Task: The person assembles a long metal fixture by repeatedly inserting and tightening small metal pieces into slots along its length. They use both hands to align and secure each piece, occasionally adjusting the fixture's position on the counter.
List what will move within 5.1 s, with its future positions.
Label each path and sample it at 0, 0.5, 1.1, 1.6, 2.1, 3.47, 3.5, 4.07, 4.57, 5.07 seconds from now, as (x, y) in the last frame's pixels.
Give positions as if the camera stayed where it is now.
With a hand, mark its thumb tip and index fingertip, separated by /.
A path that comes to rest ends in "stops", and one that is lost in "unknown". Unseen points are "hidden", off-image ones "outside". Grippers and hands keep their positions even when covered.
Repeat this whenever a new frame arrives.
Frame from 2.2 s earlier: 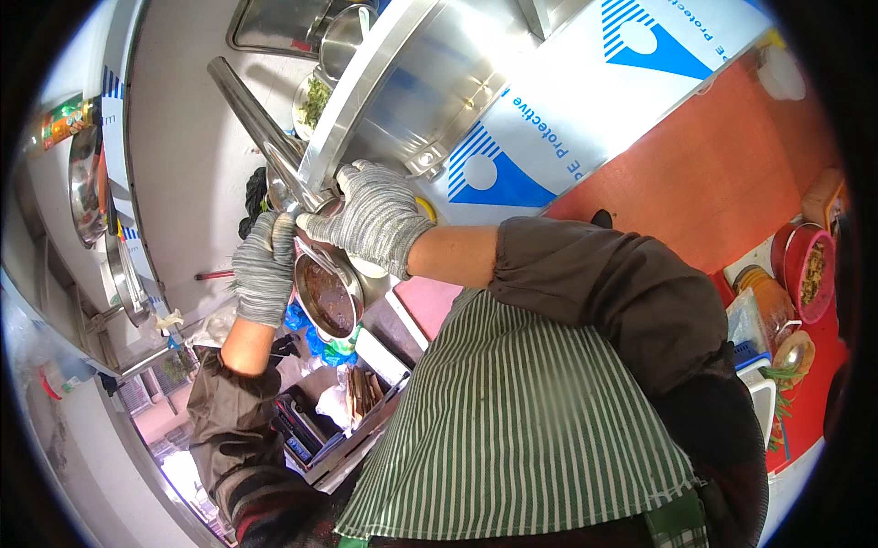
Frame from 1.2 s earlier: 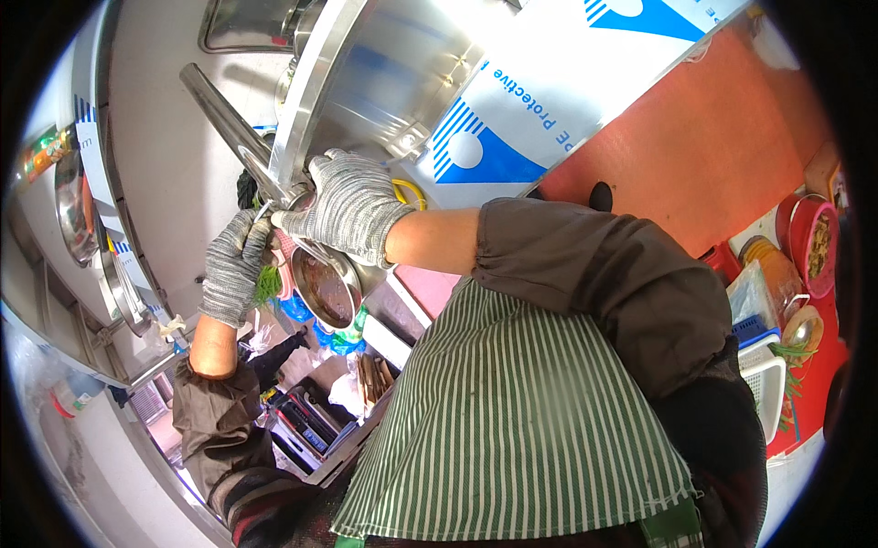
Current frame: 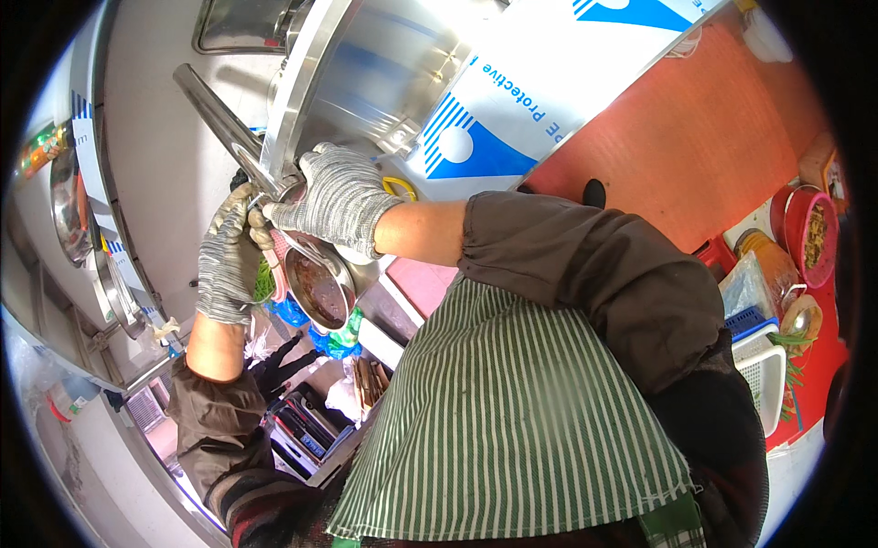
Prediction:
steel tube leg: (228, 129) (227, 129) (226, 128) (227, 135) (227, 135) (208, 129) (206, 128) (232, 132) stops
small metal bolt: (254, 201) (255, 203) (258, 204) (260, 202) (273, 195) hidden hidden (263, 202) stops
long steel shelf with protective film: (505, 55) (506, 55) (505, 52) (503, 41) (492, 5) outside outside outside (509, 13) (502, 44)
left hand: (233, 195)/(258, 189) (236, 197)/(253, 216) (253, 213)/(250, 205) (258, 208)/(259, 220) (270, 211)/(259, 208) (250, 201)/(278, 222) (251, 202)/(275, 228) (251, 210)/(268, 230) (252, 209)/(268, 231) (259, 213)/(244, 214)
right hand: (273, 219)/(313, 182) (275, 220)/(314, 182) (277, 218)/(313, 180) (304, 176)/(313, 164) (312, 166)/(323, 162) (287, 206)/(275, 189) (290, 210)/(275, 190) (289, 214)/(312, 176) (280, 212)/(310, 175) (274, 215)/(319, 173)

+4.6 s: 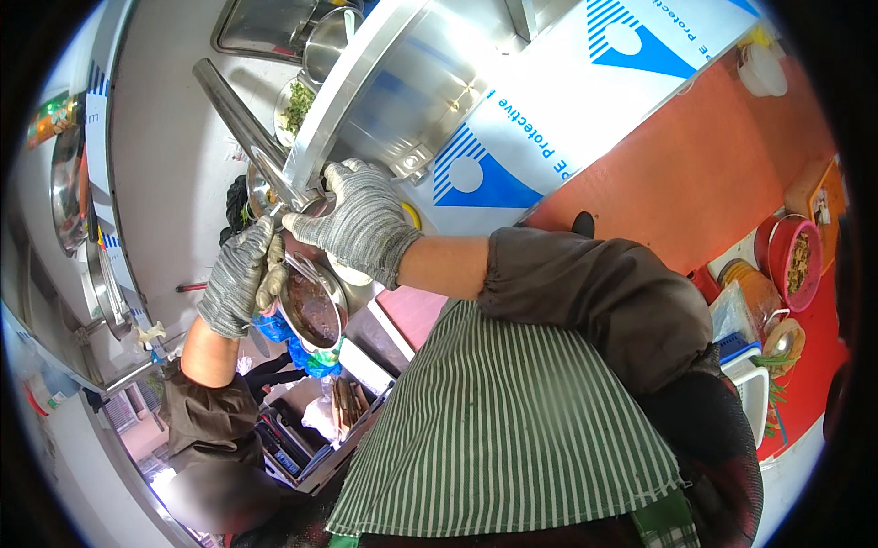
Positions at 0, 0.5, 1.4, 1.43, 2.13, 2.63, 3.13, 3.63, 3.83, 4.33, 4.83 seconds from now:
long steel shelf with protective film: (538, 55) (526, 83) (544, 27) (546, 18) outside outside outside (538, 31) (539, 32) (546, 47) (543, 46)
left hand: (266, 220)/(280, 244) (269, 224)/(254, 223) (260, 221)/(253, 220) (261, 220)/(254, 218) (270, 206)/(281, 222) (262, 194)/(277, 225) (285, 212)/(286, 210) (289, 205)/(286, 214) (286, 205)/(295, 222) (273, 215)/(296, 224) (265, 204)/(293, 232)
right hand: (297, 226)/(327, 192) (290, 229)/(335, 190) (342, 177)/(346, 183) (344, 178)/(347, 183) (337, 175)/(341, 182) (333, 177)/(338, 181) (337, 183)/(339, 188) (334, 170)/(337, 176) (335, 170)/(339, 171) (330, 177)/(335, 185) (328, 178)/(335, 188)

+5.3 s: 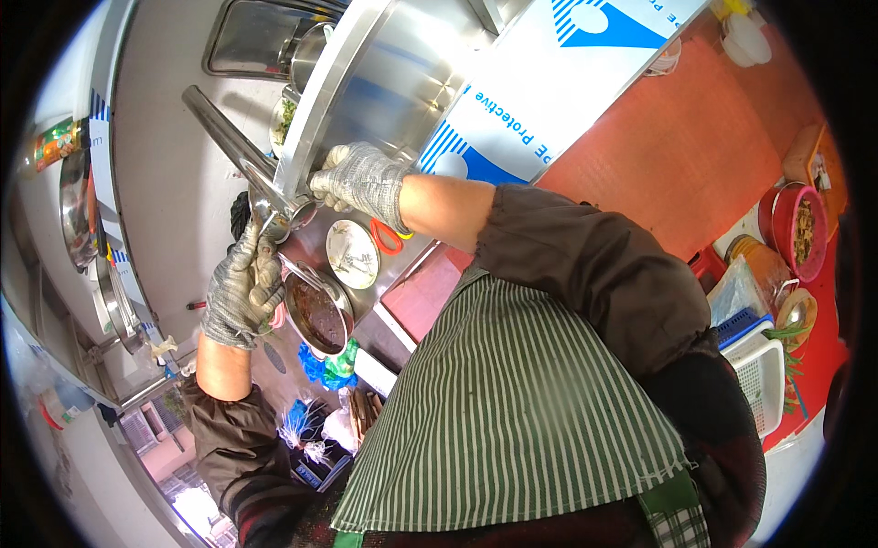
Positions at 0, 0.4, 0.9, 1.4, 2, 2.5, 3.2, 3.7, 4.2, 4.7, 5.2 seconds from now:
steel tube leg: (240, 153) (240, 153) (240, 153) (240, 153) (240, 153) (240, 153) (240, 153) (240, 153) (240, 153) (250, 152) (274, 137)
small metal bolt: (268, 222) (270, 221) (268, 222) (267, 219) (271, 219) (271, 220) (273, 219) (277, 217) (279, 214) (279, 217) (293, 227)
long steel shelf with protective film: (501, 48) (499, 57) (495, 62) (497, 57) (500, 61) (495, 59) (494, 64) (488, 65) (489, 63) (508, 31) (508, 31)
left hand: (250, 223)/(265, 243) (261, 230)/(271, 257) (258, 234)/(248, 238) (252, 234)/(244, 233) (259, 226)/(274, 231) (256, 216)/(278, 240) (255, 218)/(279, 237) (267, 221)/(278, 227) (284, 221)/(274, 214) (284, 218)/(282, 215) (360, 224)/(374, 234)
right hand: (312, 183)/(319, 194) (312, 189)/(320, 191) (317, 194)/(324, 191) (315, 181)/(318, 189) (310, 186)/(314, 180) (310, 189)/(315, 186) (313, 188)/(319, 187) (317, 189)/(325, 188) (323, 177)/(328, 179) (316, 225)/(334, 174) (340, 225)/(364, 163)

